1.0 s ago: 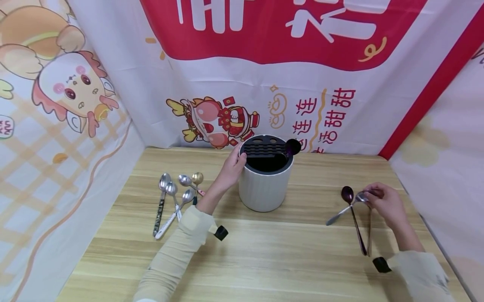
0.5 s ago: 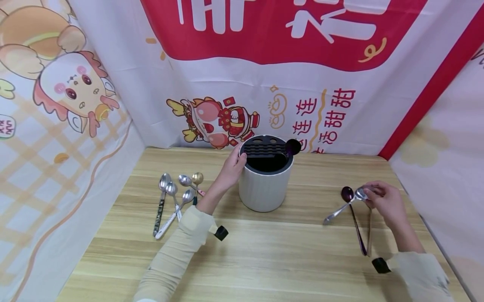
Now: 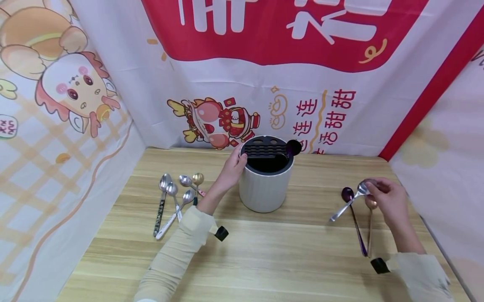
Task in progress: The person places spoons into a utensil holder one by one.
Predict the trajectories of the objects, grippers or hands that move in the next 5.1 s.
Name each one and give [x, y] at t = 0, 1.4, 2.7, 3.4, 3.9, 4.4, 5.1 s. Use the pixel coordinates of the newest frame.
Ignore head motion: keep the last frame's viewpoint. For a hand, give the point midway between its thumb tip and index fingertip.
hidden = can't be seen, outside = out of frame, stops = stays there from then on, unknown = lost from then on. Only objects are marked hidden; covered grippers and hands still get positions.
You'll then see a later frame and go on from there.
small silver spoon: [350, 202] [344, 192] [336, 181] [331, 171] [329, 166] [325, 162] [316, 155]
right hand: [361, 182] [357, 170] [353, 160] [351, 150] [350, 144] [348, 138] [338, 131]

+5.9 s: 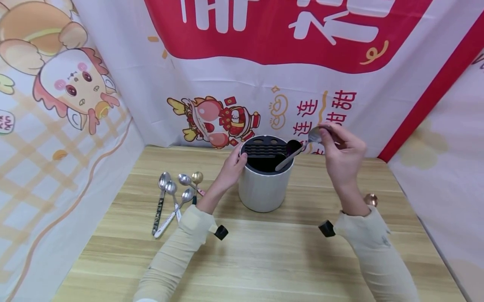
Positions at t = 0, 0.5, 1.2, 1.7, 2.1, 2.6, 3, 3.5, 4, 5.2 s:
small silver spoon: [299, 149] [294, 150] [283, 157] [277, 158] [274, 160] hidden hidden hidden hidden hidden
right hand: [317, 126] [306, 129] [283, 142] [272, 148] [269, 151] [265, 155] [263, 156] [273, 153] [291, 155] [324, 162]

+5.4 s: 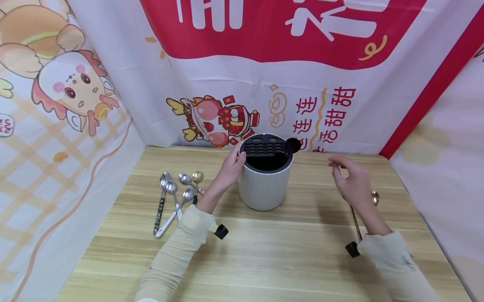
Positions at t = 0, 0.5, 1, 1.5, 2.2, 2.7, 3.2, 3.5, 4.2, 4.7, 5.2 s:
long purple spoon: [355, 221] [355, 221] [355, 221] [355, 221] [355, 219] [352, 218] [351, 217] [348, 214] [347, 205] [342, 201] [340, 192]
right hand: [328, 162] [336, 167] [342, 173] [342, 183] [341, 190] [341, 191] [345, 190] [346, 187] [349, 178] [349, 172] [348, 165]

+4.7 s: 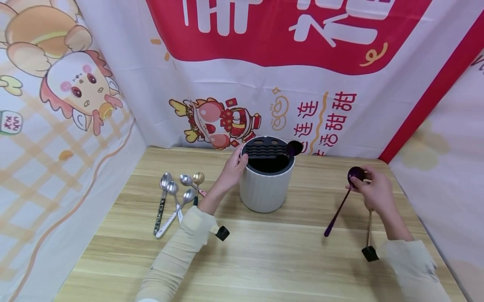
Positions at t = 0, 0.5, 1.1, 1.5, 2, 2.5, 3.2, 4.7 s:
long purple spoon: [343, 203] [340, 194] [338, 183] [338, 177] [337, 166] [336, 158] [330, 149] [299, 142]
right hand: [349, 175] [349, 168] [350, 159] [353, 153] [352, 143] [351, 135] [347, 126] [298, 127]

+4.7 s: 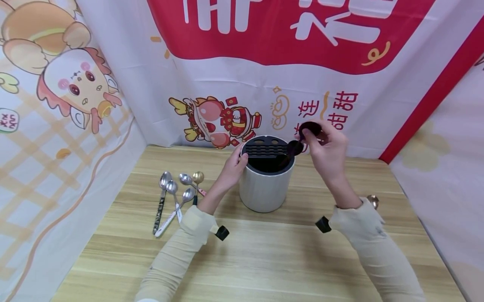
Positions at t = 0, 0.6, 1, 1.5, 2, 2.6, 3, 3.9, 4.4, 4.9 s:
long purple spoon: [299, 142] [287, 144] [277, 146] [274, 146] [275, 147] [279, 148] stops
right hand: [299, 127] [280, 135] [270, 141] [266, 145] [270, 139] [275, 140] [288, 141] [317, 155] [335, 162] [345, 170]

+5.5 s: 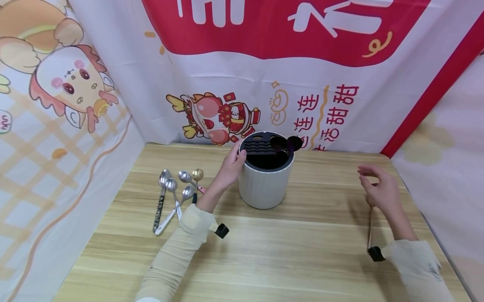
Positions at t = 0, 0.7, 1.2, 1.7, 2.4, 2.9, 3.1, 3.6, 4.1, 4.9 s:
long copper spoon: [371, 224] [371, 224] [371, 224] [371, 223] [372, 224] [371, 220] [370, 217] [368, 215] [364, 213] [355, 205]
right hand: [355, 171] [364, 180] [366, 188] [364, 192] [368, 198] [371, 191] [371, 188] [370, 184] [368, 180] [359, 171]

